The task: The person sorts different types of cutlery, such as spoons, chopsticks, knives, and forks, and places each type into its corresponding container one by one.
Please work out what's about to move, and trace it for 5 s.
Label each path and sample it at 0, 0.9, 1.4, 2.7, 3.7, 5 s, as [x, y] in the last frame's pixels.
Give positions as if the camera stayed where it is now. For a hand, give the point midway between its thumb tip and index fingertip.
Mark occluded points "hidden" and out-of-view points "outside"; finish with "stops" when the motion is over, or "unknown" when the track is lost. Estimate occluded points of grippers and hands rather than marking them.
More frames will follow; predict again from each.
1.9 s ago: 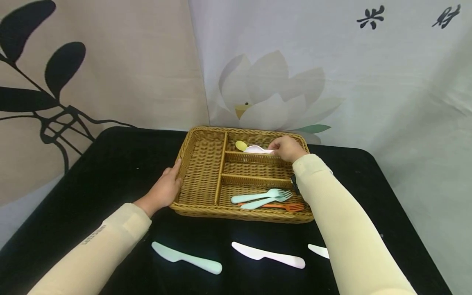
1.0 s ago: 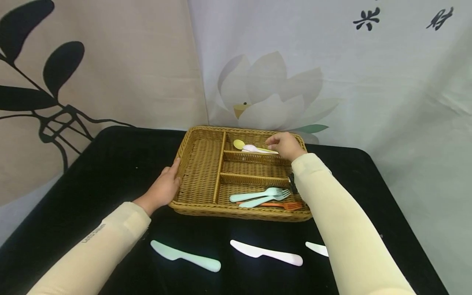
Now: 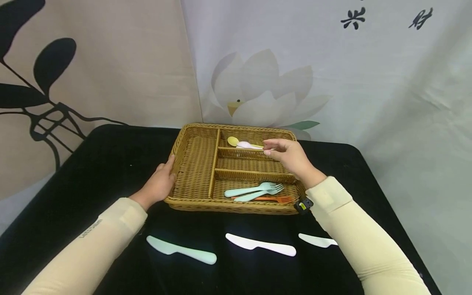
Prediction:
pink plastic knife: [260, 244] [260, 244] [260, 244] [260, 245] [231, 210] [196, 161]
right hand: [259, 147] [261, 209] [258, 233] [255, 246] [226, 212] [191, 158]

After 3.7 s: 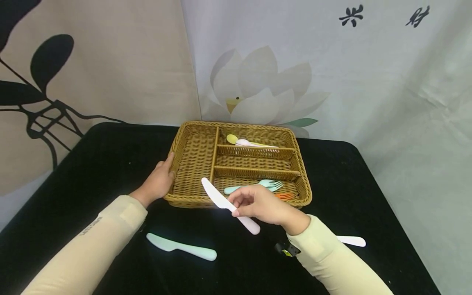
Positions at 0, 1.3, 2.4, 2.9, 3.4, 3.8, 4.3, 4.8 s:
pink plastic knife: [231, 206] [196, 159] [186, 161] [184, 167] [182, 171] [181, 172] [182, 173] [185, 172]
right hand: [226, 208] [190, 156] [181, 159] [179, 165] [178, 170] [178, 174] [178, 172] [177, 164]

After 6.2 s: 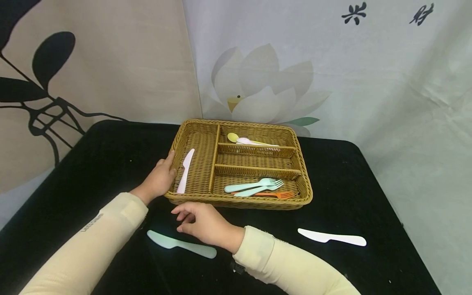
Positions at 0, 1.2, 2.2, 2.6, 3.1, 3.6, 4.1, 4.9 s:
mint green plastic knife: [181, 244] [181, 244] [180, 244] [184, 242] [186, 224] [186, 190] [185, 170] [184, 162]
right hand: [172, 220] [178, 242] [181, 246] [186, 244] [187, 228] [182, 195] [180, 173] [179, 162]

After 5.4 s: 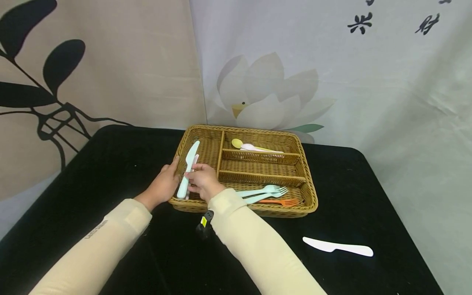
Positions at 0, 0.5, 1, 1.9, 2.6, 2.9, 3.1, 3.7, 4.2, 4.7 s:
right hand: [183, 170] [182, 174] [183, 178] [183, 169] [194, 169] [205, 172] [216, 175] [269, 189] [306, 203] [320, 221]

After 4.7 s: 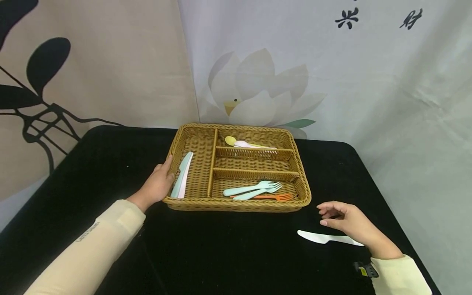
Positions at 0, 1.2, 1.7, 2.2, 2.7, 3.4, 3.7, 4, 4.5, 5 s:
white plastic knife: [331, 238] [333, 238] [334, 239] [332, 236] [320, 217] [291, 176] [275, 165] [260, 158] [238, 151] [215, 151]
right hand: [314, 214] [329, 240] [330, 242] [325, 238] [312, 220] [284, 183] [269, 171] [254, 163] [231, 155] [208, 152]

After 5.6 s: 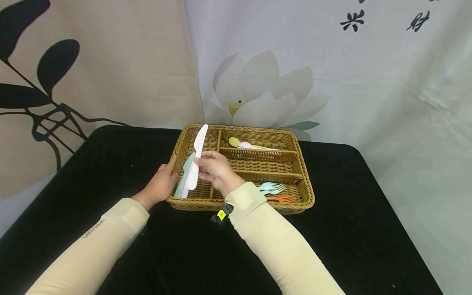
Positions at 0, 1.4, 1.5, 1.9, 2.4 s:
white plastic knife: [198, 157] [187, 171] [186, 172] [186, 173] hidden
right hand: [191, 157] [181, 171] [181, 172] [180, 176] unknown

